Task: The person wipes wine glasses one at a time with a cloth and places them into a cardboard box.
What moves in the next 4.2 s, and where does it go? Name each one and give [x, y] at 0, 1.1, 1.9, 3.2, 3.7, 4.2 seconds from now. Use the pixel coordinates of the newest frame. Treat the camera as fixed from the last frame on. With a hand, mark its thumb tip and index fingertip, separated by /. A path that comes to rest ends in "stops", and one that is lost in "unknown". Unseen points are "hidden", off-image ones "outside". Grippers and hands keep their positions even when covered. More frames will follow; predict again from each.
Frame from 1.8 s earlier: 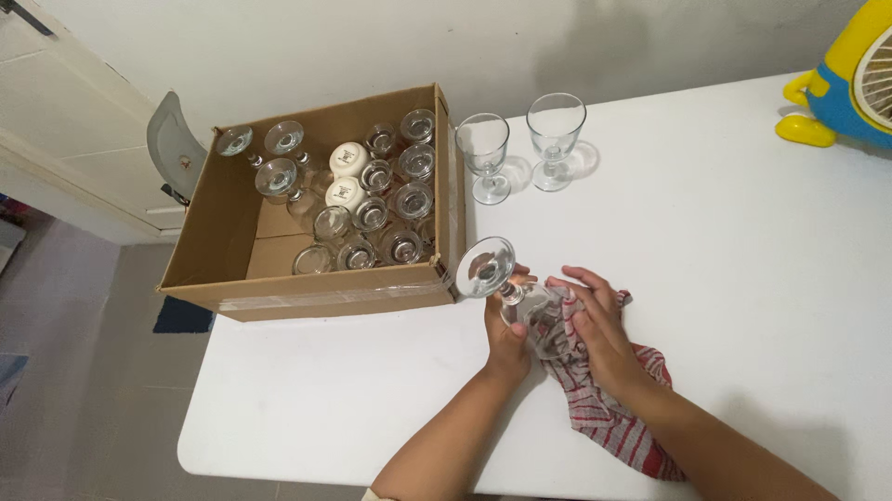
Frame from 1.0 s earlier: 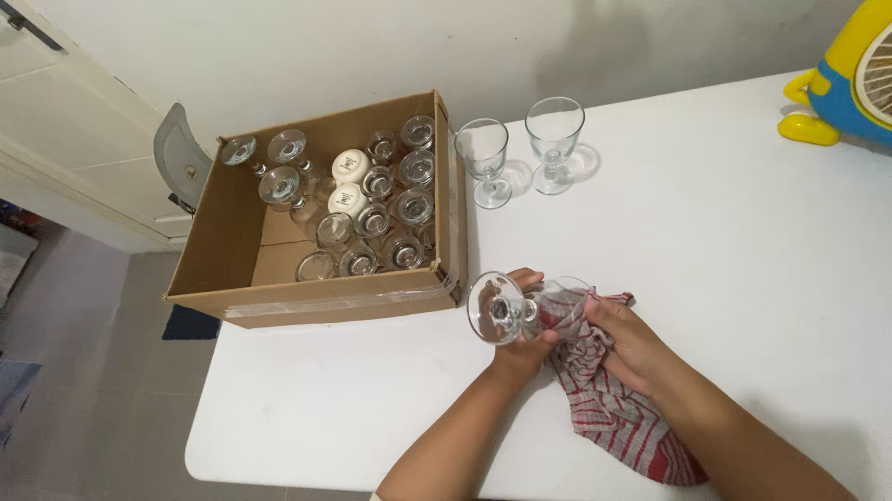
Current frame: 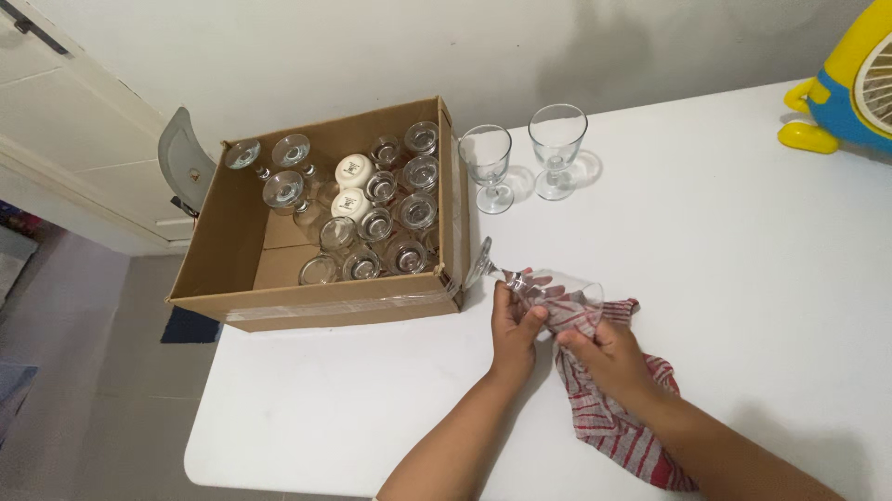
clear wine glass: [544, 292] [540, 300] [537, 304] [522, 305] [535, 302] [547, 313]
red and grey striped cloth: [616, 394] [616, 394] [616, 394] [639, 376] [617, 386] [619, 407]
left hand: [543, 307]/[530, 275] [551, 318]/[526, 275] [547, 319]/[535, 285] [524, 318]/[520, 286] [540, 318]/[530, 289] [555, 320]/[546, 300]
right hand: [567, 334]/[564, 338] [572, 330]/[558, 326] [563, 337]/[560, 326] [653, 285]/[669, 266] [612, 300]/[590, 293] [552, 381]/[552, 324]

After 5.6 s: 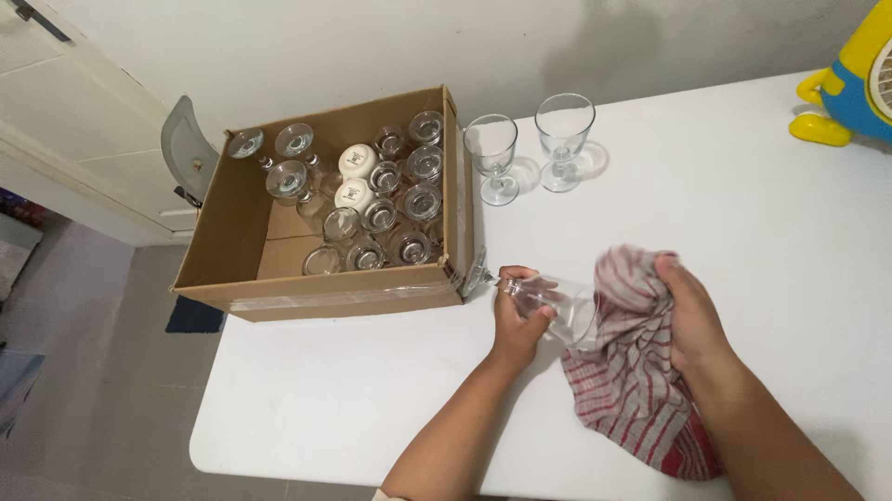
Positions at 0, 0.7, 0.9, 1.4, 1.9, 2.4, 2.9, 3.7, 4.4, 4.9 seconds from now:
clear wine glass: [541, 299] [552, 293] [559, 285] [597, 305] [613, 297] [607, 315] [620, 298] [609, 317] [599, 281] [590, 293]
red and grey striped cloth: [638, 365] [616, 377] [620, 380] [626, 387] [629, 381] [634, 388] [632, 379] [639, 386] [626, 382] [629, 381]
left hand: [553, 308]/[535, 277] [577, 325]/[535, 276] [576, 319]/[553, 282] [605, 336]/[572, 285] [611, 347]/[578, 286] [562, 321]/[602, 316] [618, 348]/[581, 288] [562, 307]/[613, 326] [594, 332]/[562, 282] [567, 327]/[573, 296]
right hand: [657, 265]/[626, 270] [587, 305]/[576, 270] [591, 301]/[580, 267] [608, 286]/[590, 276] [634, 272]/[616, 268] [605, 302]/[596, 295] [654, 266]/[622, 270] [620, 282]/[613, 284] [591, 306]/[607, 265] [602, 301]/[597, 276]

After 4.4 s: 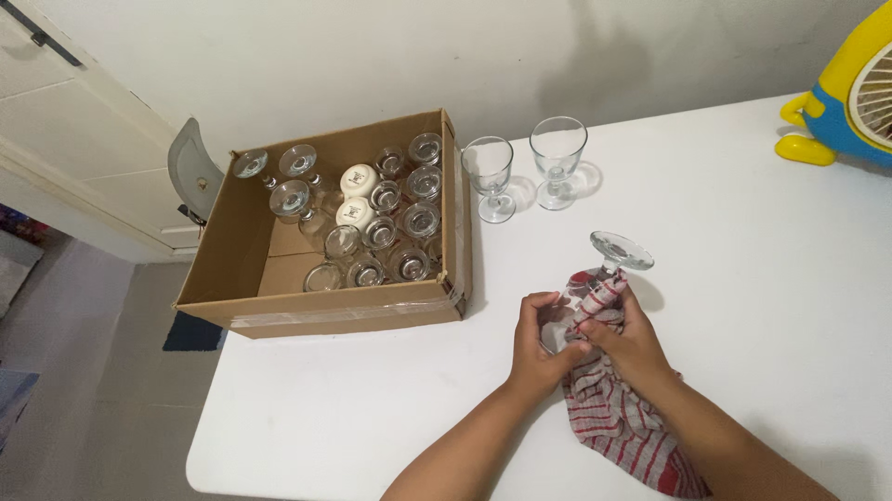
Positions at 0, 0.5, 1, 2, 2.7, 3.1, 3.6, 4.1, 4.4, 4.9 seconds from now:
clear wine glass: [592, 296] [584, 309] [594, 296] [589, 288] [579, 311] [591, 317] [598, 350] [600, 328] [582, 316] [575, 317]
red and grey striped cloth: [622, 397] [624, 396] [623, 398] [616, 391] [617, 397] [622, 415] [633, 411] [630, 412] [621, 405] [627, 405]
left hand: [588, 346]/[556, 298] [561, 340]/[567, 311] [593, 350]/[566, 300] [561, 317]/[559, 291] [580, 355]/[558, 306] [599, 365]/[587, 311] [572, 373]/[605, 364] [600, 375]/[594, 303] [595, 358]/[581, 312] [587, 360]/[575, 313]
right hand: [585, 321]/[600, 281] [597, 317]/[592, 292] [594, 316]/[601, 282] [586, 319]/[604, 281] [586, 329]/[580, 292] [581, 334]/[586, 311] [618, 305]/[598, 319] [602, 312]/[589, 305] [577, 332]/[573, 313] [608, 317]/[598, 303]

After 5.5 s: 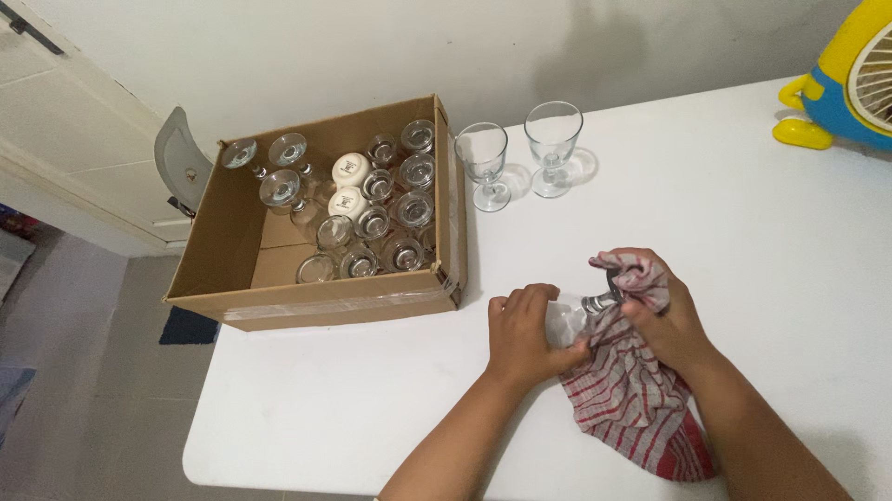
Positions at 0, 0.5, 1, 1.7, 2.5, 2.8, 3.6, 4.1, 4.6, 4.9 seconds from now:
clear wine glass: [583, 310] [584, 317] [586, 307] [595, 324] [592, 320] [583, 311] [587, 313] [572, 305] [574, 308] [585, 322]
right hand: [613, 305]/[609, 260] [604, 303]/[612, 282] [640, 268]/[613, 246] [635, 268]/[620, 280] [629, 275]/[620, 264] [633, 275]/[617, 252] [635, 267]/[617, 280] [628, 303]/[602, 255] [629, 298]/[600, 257] [637, 275]/[614, 279]

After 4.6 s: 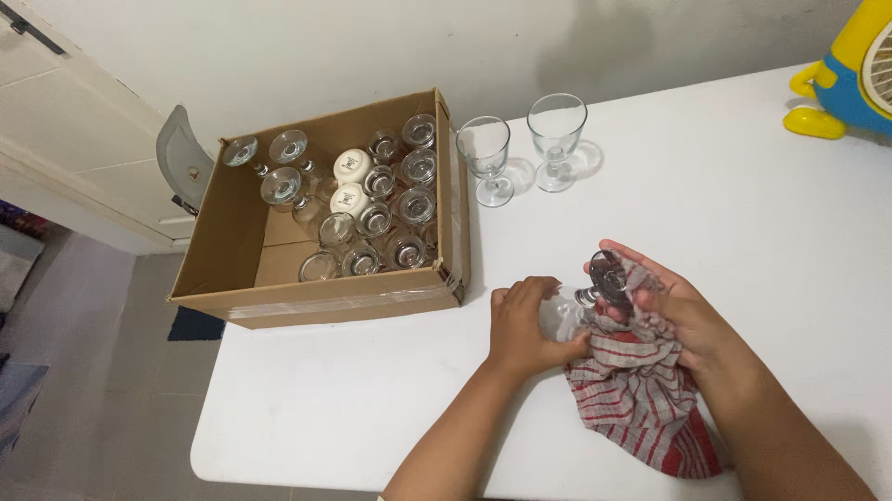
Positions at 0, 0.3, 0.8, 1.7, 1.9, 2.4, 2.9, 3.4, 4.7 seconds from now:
clear wine glass: [580, 302] [592, 316] [591, 314] [595, 311] [592, 324] [536, 295] [531, 287] [560, 299] [568, 300]
red and grey striped cloth: [640, 373] [643, 374] [644, 376] [636, 373] [630, 370] [601, 371] [606, 369] [618, 388] [617, 385]
left hand: [584, 342]/[558, 289] [584, 354]/[566, 297] [585, 353]/[567, 296] [591, 359]/[570, 301] [594, 368]/[591, 315] [554, 330]/[553, 283] [541, 316]/[528, 284] [574, 333]/[558, 288] [578, 341]/[562, 282]
right hand: [636, 291]/[606, 250] [645, 268]/[621, 272] [631, 318]/[619, 267] [668, 257]/[628, 242] [649, 270]/[628, 241] [559, 335]/[547, 301] [569, 336]/[569, 292] [584, 314]/[578, 279] [591, 306]/[589, 273]

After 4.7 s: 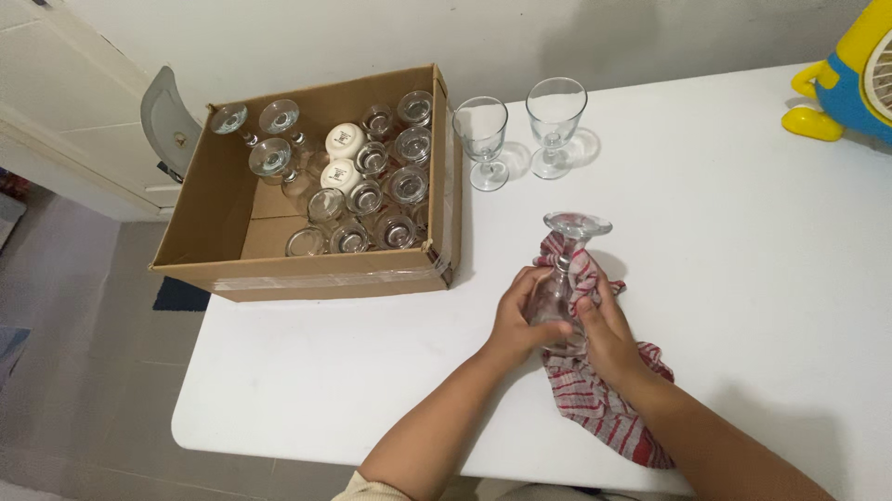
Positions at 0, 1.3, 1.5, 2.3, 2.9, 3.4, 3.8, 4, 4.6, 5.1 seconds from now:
clear wine glass: [562, 287] [587, 299] [583, 319] [546, 278] [529, 271] [554, 289] [536, 270] [568, 296] [542, 272] [570, 290]
left hand: [570, 327]/[558, 268] [567, 325]/[569, 283] [547, 307]/[599, 313] [549, 312]/[526, 270] [527, 295]/[532, 264] [569, 324]/[556, 271] [544, 302]/[520, 256] [566, 316]/[560, 281] [545, 301]/[539, 258] [554, 316]/[536, 264]
right hand: [584, 294]/[585, 261] [606, 274]/[583, 270] [622, 273]/[575, 273] [561, 315]/[567, 279] [568, 314]/[570, 288] [580, 302]/[567, 277] [574, 301]/[565, 287] [600, 287]/[575, 271] [579, 300]/[570, 278] [588, 299]/[574, 280]

